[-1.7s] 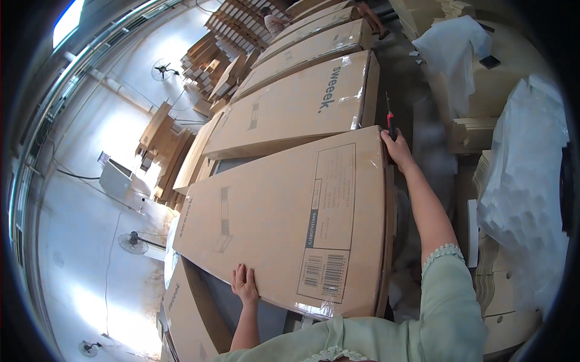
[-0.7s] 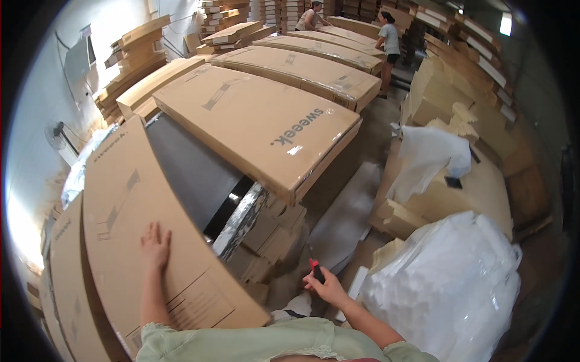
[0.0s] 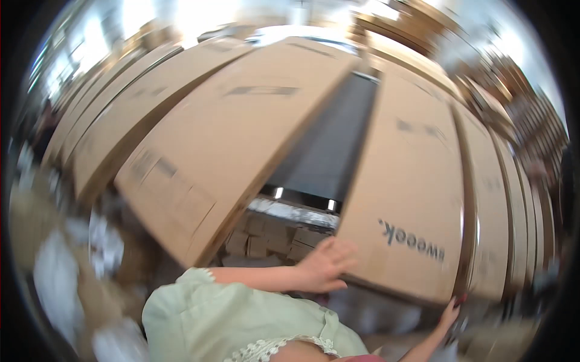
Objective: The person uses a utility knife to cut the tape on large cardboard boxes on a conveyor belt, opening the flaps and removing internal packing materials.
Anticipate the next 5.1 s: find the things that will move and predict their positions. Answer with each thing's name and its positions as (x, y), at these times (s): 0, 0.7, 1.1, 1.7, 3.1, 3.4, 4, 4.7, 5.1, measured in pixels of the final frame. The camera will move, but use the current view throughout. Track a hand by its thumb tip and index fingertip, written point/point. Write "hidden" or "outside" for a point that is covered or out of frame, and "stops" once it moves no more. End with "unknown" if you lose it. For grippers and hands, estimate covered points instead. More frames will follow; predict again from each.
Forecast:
red and black utility knife: (459, 300) (392, 302) (396, 283) (468, 170) (447, 119) (445, 123) (409, 218) (438, 251) (472, 238)
large flat sweeek cardboard box: (408, 176) (364, 174) (352, 170) (355, 155) (282, 164) (282, 164) (282, 164) (282, 164) (370, 161)
left hand: (340, 285)/(354, 260) (267, 222)/(281, 198) (249, 216)/(258, 198) (370, 216)/(366, 199) (387, 216)/(376, 195) (383, 213)/(377, 192) (358, 175)/(351, 168) (371, 212)/(378, 201) (366, 207)/(370, 201)
right hand: (451, 296)/(453, 297) (378, 305)/(381, 300) (389, 295)/(388, 293) (469, 173)/(467, 169) (447, 119)/(444, 122) (445, 122)/(443, 122) (416, 222)/(410, 213) (443, 260)/(442, 250) (474, 242)/(479, 237)

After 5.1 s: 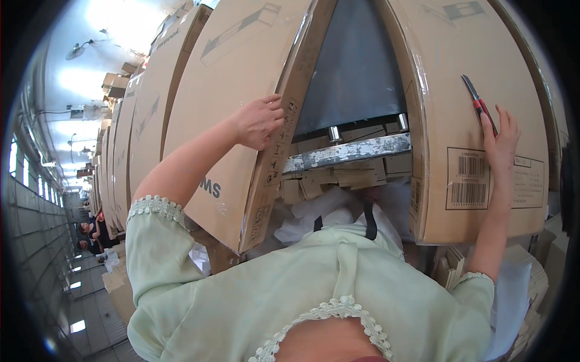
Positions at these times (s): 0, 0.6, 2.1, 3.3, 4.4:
red and black utility knife: (479, 105) (463, 121) (463, 121) hidden (368, 127)
large flat sweeek cardboard box: (236, 91) (221, 99) (207, 115) (190, 147) (201, 110)
left hand: (268, 134)/(269, 124) (254, 125)/(249, 123) (228, 136)/(223, 132) (200, 147)/(197, 145) (211, 149)/(201, 134)
right hand: (486, 112)/(494, 102) (271, 83)/(265, 77) (252, 103)/(244, 99) (227, 118)/(222, 112) (350, 160)/(365, 152)

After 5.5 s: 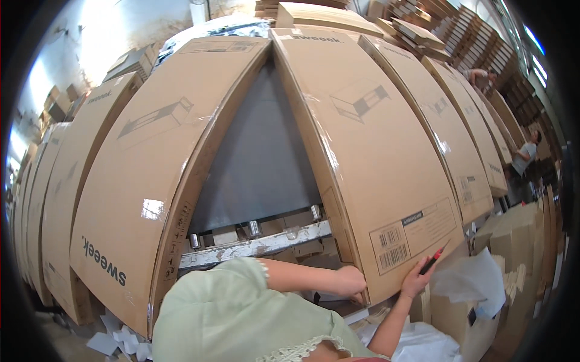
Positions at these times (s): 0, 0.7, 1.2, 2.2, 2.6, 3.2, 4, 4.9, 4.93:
red and black utility knife: (432, 261) (310, 89) (291, 56) hidden hidden (344, 160) (368, 292) (332, 159) (332, 162)
large flat sweeek cardboard box: (372, 149) (366, 162) stops
left hand: (356, 303)/(348, 292) (204, 144)/(192, 132) (201, 148)/(189, 135) (199, 150)/(185, 137) (212, 126)/(199, 116) (204, 138)/(193, 126) (199, 137)/(191, 125) (203, 146)/(192, 128) (202, 147)/(192, 129)
right hand: (425, 261)/(429, 260) (309, 100)/(317, 94) (286, 65)/(286, 56) (268, 64)/(272, 63) (323, 77)/(325, 71) (333, 180)/(339, 159) (360, 323)/(368, 297) (323, 177)/(340, 165) (323, 180)/(340, 169)

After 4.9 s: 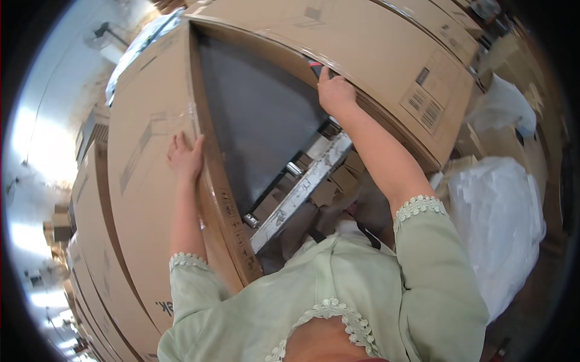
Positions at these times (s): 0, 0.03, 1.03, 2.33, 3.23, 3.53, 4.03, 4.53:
red and black utility knife: (317, 70) (319, 73) (385, 86) (297, 57) (274, 80) (267, 83) (258, 86) (251, 97)
large flat sweeek cardboard box: (362, 59) (362, 59) (362, 59) (291, 48) (306, 78) (305, 84) (288, 72) (274, 79)
left hand: (199, 138)/(178, 133) (198, 139)/(177, 134) (259, 134)/(253, 123) (302, 73)/(301, 66) (272, 101)/(274, 101) (265, 106)/(272, 100) (282, 107)/(279, 100) (269, 119)/(264, 112)
right hand: (322, 88)/(328, 69) (324, 90)/(331, 72) (381, 111)/(394, 92) (307, 75)/(298, 56) (287, 100)/(281, 73) (285, 104)/(272, 77) (276, 104)/(251, 81) (264, 120)/(246, 92)

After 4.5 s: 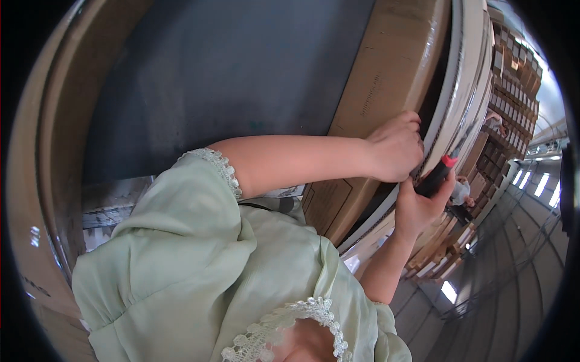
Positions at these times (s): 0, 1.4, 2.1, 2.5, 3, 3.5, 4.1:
red and black utility knife: (440, 172) (418, 72) (406, 104) (382, 95) (326, 62) (417, 192) (354, 244)
large flat sweeek cardboard box: (421, 118) (371, 149) (355, 155) (378, 101) (371, 78) (312, 105) (301, 139)
left hand: (405, 164)/(410, 150) (374, 116)/(381, 110) (352, 135)/(358, 105) outside outside (192, 94)/(167, 6) (297, 204)/(321, 193)
right hand: (411, 173)/(444, 160) (396, 126)/(447, 73) (371, 151)/(435, 91) (348, 164)/(426, 77) (290, 154)/(388, 32) (388, 200)/(403, 194) (349, 240)/(347, 239)

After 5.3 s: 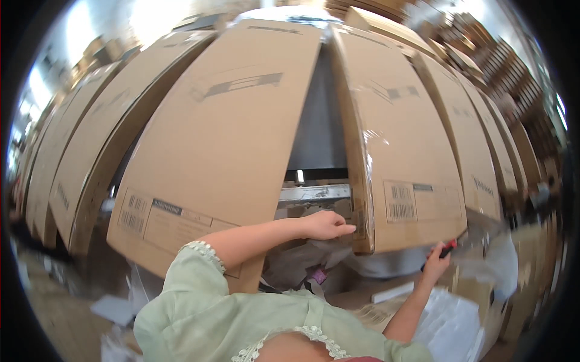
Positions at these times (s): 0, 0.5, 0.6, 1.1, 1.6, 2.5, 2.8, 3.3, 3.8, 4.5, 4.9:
red and black utility knife: (445, 250) (441, 210) (443, 215) (450, 211) (353, 124) (314, 41) (313, 38) (316, 37) (324, 54) (339, 86) (308, 84)
large flat sweeek cardboard box: (399, 136) (385, 150) (387, 146) (383, 144) (397, 143) stops
left hand: (354, 230)/(341, 234) (349, 201)/(347, 199) (350, 200)/(353, 200) (355, 226)/(349, 214) (272, 151)/(270, 142) (263, 140)/(255, 122) (263, 139)/(255, 122) (264, 137)/(256, 121) (276, 128)/(268, 113) (265, 138)/(259, 120) (247, 119)/(236, 103)
right hand: (440, 244)/(439, 245) (438, 218)/(441, 212) (442, 218)/(445, 213) (445, 216)/(450, 214) (347, 134)/(354, 124) (309, 47)/(314, 47) (308, 45)/(313, 44) (310, 46)/(313, 47) (338, 77)/(341, 75) (337, 91)/(341, 89) (305, 88)/(314, 83)

